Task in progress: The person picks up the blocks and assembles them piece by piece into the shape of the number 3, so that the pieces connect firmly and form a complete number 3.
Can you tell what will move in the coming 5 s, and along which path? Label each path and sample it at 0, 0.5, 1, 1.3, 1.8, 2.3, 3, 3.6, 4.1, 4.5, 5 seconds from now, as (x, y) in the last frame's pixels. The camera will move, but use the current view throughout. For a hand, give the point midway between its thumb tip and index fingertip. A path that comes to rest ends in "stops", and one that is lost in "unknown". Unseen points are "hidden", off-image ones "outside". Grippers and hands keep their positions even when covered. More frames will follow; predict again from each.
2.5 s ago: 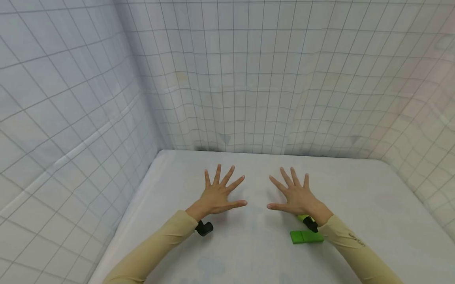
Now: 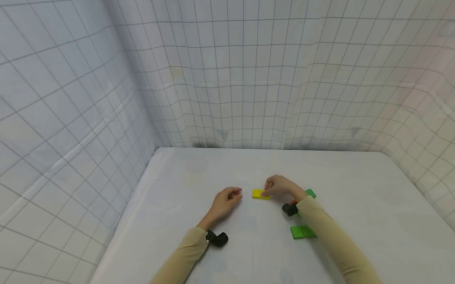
yellow rectangular block: (261, 194) (251, 197) stops
red-orange square block: (298, 203) (298, 203) (298, 203) (298, 203) (298, 203) (299, 206) (285, 200) (269, 197) (264, 198) stops
right hand: (257, 193) (247, 196) (244, 195) (249, 193) (284, 194) (289, 203) (276, 200) (259, 198) (254, 198) stops

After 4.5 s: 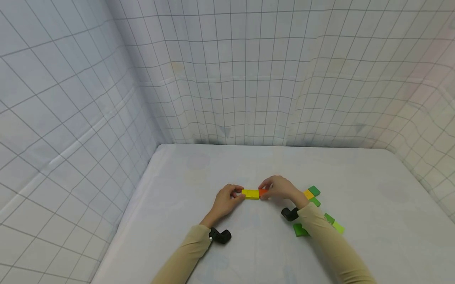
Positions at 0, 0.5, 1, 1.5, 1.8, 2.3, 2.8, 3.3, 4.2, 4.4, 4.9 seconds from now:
amber square block: (309, 195) (309, 195) (308, 195) (308, 195) (307, 193) (296, 191) (283, 186) (277, 185) (268, 185) stops
right hand: (253, 193) (252, 193) (272, 185) (301, 192) (301, 197) (290, 193) (275, 187) (270, 183) (262, 183) stops

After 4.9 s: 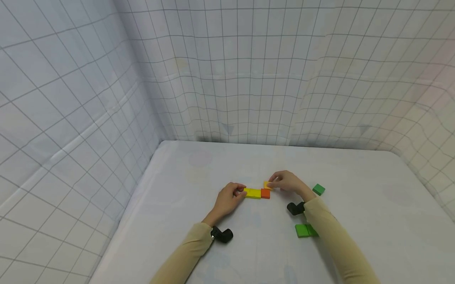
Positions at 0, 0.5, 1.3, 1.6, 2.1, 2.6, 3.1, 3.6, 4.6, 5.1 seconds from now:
green square block: (301, 230) (301, 230) (301, 230) (301, 230) (298, 226) (286, 214) (279, 208) (273, 205) (270, 202) (269, 202)
right hand: (261, 184) (262, 183) (288, 196) (294, 225) (291, 228) (280, 217) (272, 209) (268, 206) (264, 203) (264, 203)

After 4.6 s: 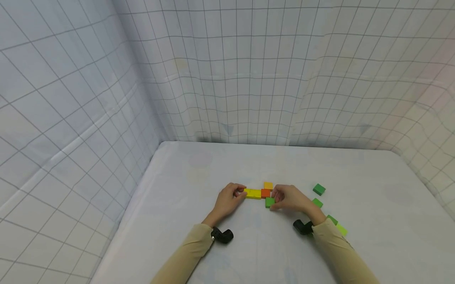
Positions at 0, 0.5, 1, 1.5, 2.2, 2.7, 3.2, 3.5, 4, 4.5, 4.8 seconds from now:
dark green square block: (318, 189) (318, 189) (318, 189) (318, 189) (318, 189) (318, 189) (319, 189) (316, 189) (299, 193) (287, 203) (284, 210)
right hand: (265, 203) (264, 203) (267, 202) (290, 197) (306, 213) (308, 214) (314, 191) (310, 190) (293, 194) (281, 204) (279, 212)

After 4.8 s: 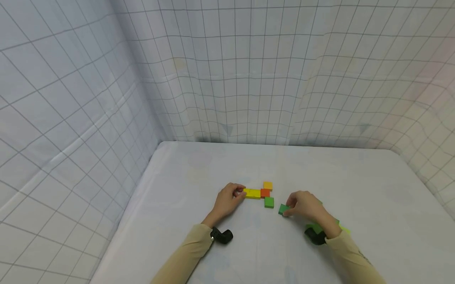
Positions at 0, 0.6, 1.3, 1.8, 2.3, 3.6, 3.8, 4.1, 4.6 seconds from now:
dark green square block: (284, 210) (282, 213) (273, 216) stops
right hand: (278, 211) (276, 215) (268, 219) (266, 218) (266, 217) (292, 204) (304, 207) (310, 214) (307, 218)

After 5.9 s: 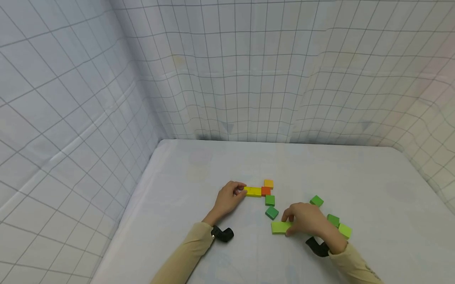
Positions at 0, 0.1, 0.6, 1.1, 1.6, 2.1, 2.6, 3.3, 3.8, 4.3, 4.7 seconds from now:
lime green rectangular block: (282, 227) (281, 228) (279, 228) (262, 231) (253, 227) (251, 218) (253, 216) stops
right hand: (278, 229) (276, 230) (279, 228) (261, 230) (252, 226) (251, 217) (253, 216) stops

